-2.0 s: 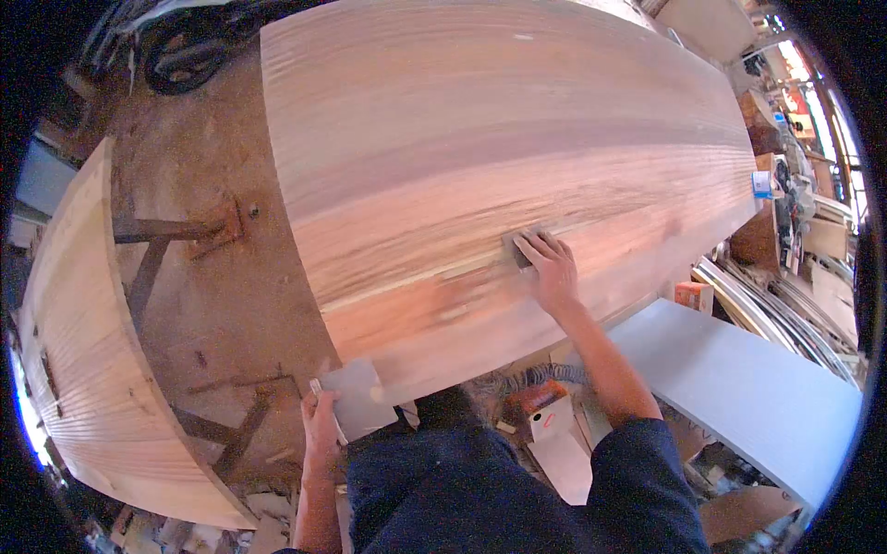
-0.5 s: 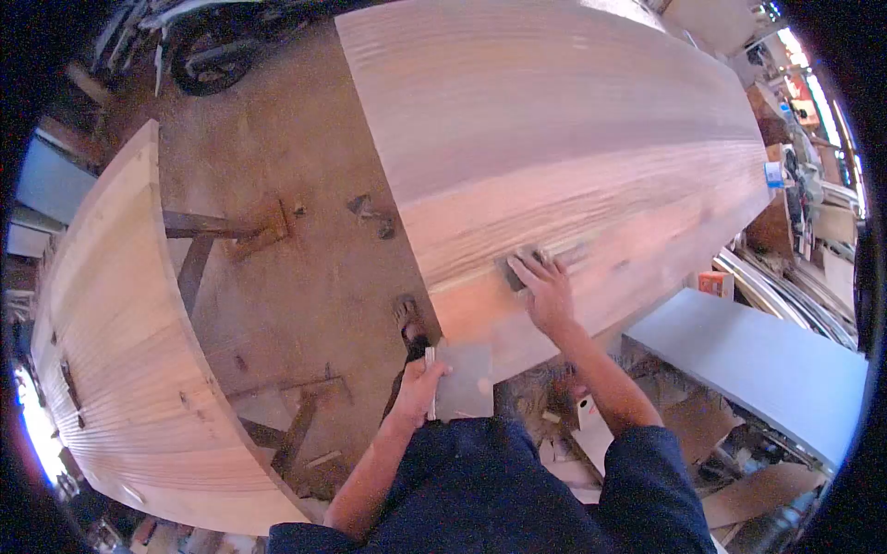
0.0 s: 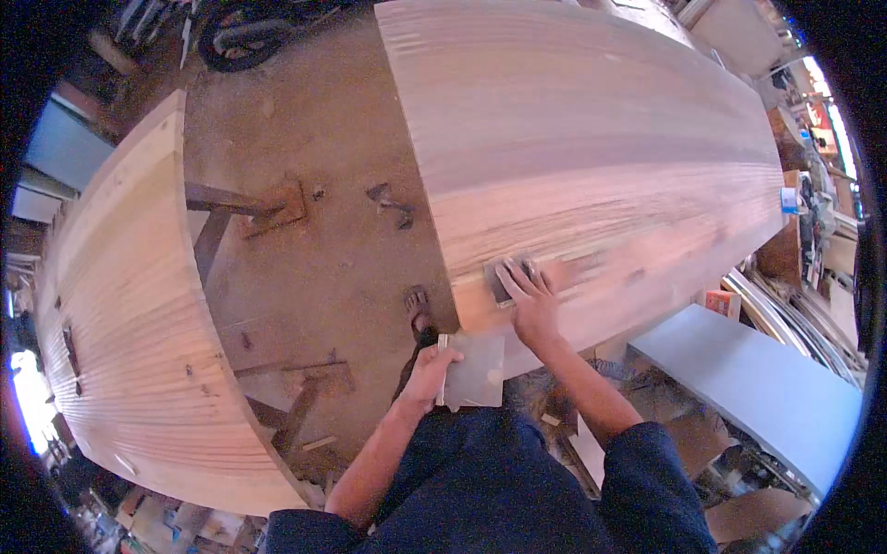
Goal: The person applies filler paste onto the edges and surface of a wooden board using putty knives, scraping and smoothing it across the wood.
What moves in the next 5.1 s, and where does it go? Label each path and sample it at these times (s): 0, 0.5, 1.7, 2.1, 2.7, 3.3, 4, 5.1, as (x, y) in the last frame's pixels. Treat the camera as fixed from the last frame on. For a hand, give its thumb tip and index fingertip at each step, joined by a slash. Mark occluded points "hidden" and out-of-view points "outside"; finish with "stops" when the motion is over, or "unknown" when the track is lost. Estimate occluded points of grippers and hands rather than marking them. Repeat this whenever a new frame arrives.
wide gray putty knife: (473, 370) (406, 337) (403, 351) (396, 364) (414, 364) (494, 312) (502, 287) (426, 173)
small dark metal putty knife: (507, 280) (481, 290) (474, 283) (487, 273) (455, 339) (573, 286) (524, 243) (470, 156)
left hand: (458, 354)/(465, 355) (385, 327)/(391, 329) (384, 340)/(387, 343) (376, 355)/(377, 356) (390, 353)/(397, 351) (477, 295)/(484, 284) (502, 264)/(492, 261) (430, 142)/(430, 155)
right hand: (517, 297)/(501, 265) (487, 310)/(469, 281) (484, 302)/(471, 270) (498, 291)/(483, 261) (476, 359)/(454, 331) (553, 311)/(553, 291) (651, 228)/(670, 212) (617, 238)/(644, 237)

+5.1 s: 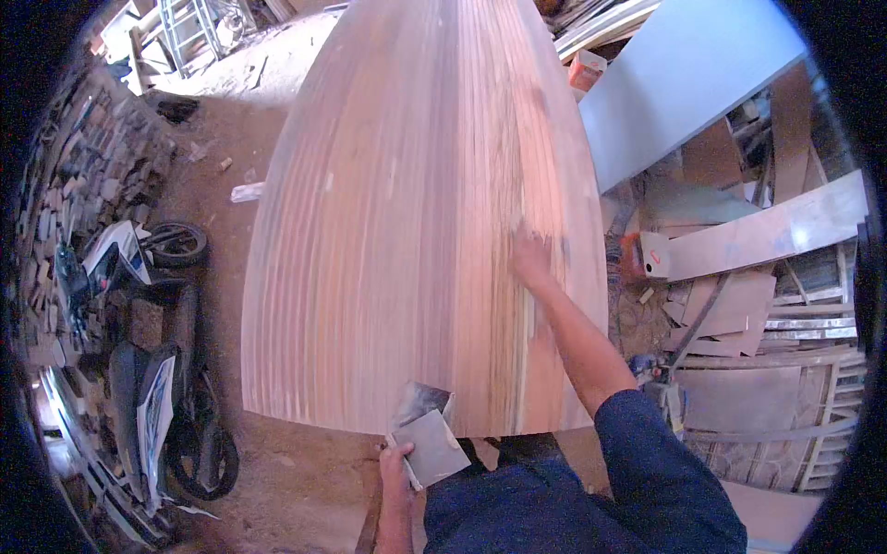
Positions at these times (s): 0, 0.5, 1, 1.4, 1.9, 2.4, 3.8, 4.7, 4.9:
wide gray putty knife: (430, 449) (429, 437) (426, 437) (418, 434) (423, 442) (422, 442) (438, 439) (454, 464) (449, 444)
small dark metal putty knife: (421, 407) (427, 393) (432, 390) (428, 385) (437, 400) (443, 402) (447, 394) (453, 405) (471, 378)
left hand: (409, 445)/(413, 434) (410, 434)/(416, 425) (404, 428)/(407, 423) (395, 423)/(396, 421) (407, 427)/(411, 429) (407, 426)/(409, 429) (415, 428)/(416, 433) (437, 453)/(447, 442) (429, 432)/(442, 419)
right hand: (516, 254)/(522, 220) (495, 304)/(505, 273) (503, 366)/(506, 341) (507, 412)/(517, 377) (502, 447)/(509, 418) (523, 473)/(540, 451) (726, 342)/(738, 322) (482, 417)/(478, 399) (484, 377)/(481, 358)

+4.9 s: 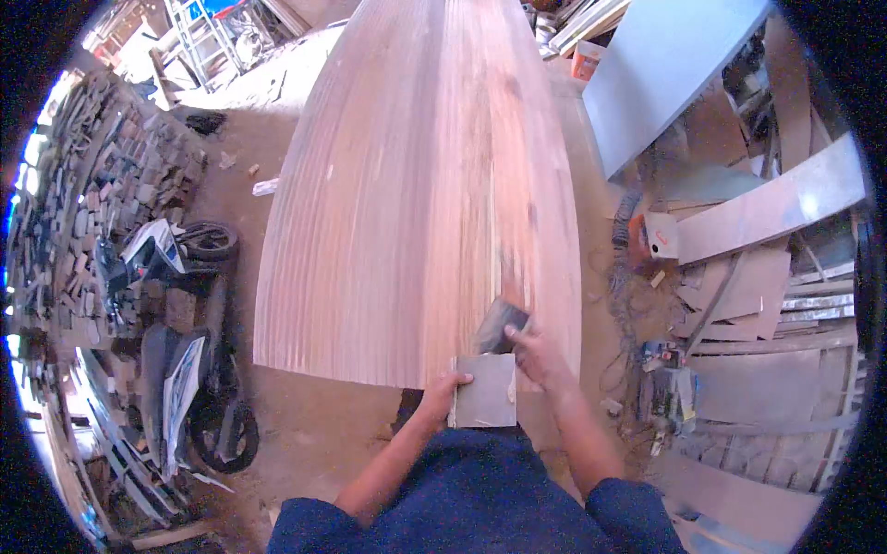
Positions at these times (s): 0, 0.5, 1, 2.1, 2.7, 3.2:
wide gray putty knife: (484, 391) (355, 341) (359, 331) (474, 431) (360, 371) (409, 378)
small dark metal putty knife: (502, 327) (486, 151) (490, 267) (489, 477) (487, 375) (499, 417)
left hand: (466, 377)/(477, 369) (339, 331)/(352, 331) (344, 313)/(353, 318) (461, 411)/(470, 409) (340, 362)/(357, 352) (389, 378)/(403, 372)
right hand: (513, 323)/(510, 310) (489, 158)/(486, 152) (494, 273)/(488, 264) (489, 474)/(490, 453) (492, 388)/(492, 379) (492, 436)/(496, 422)

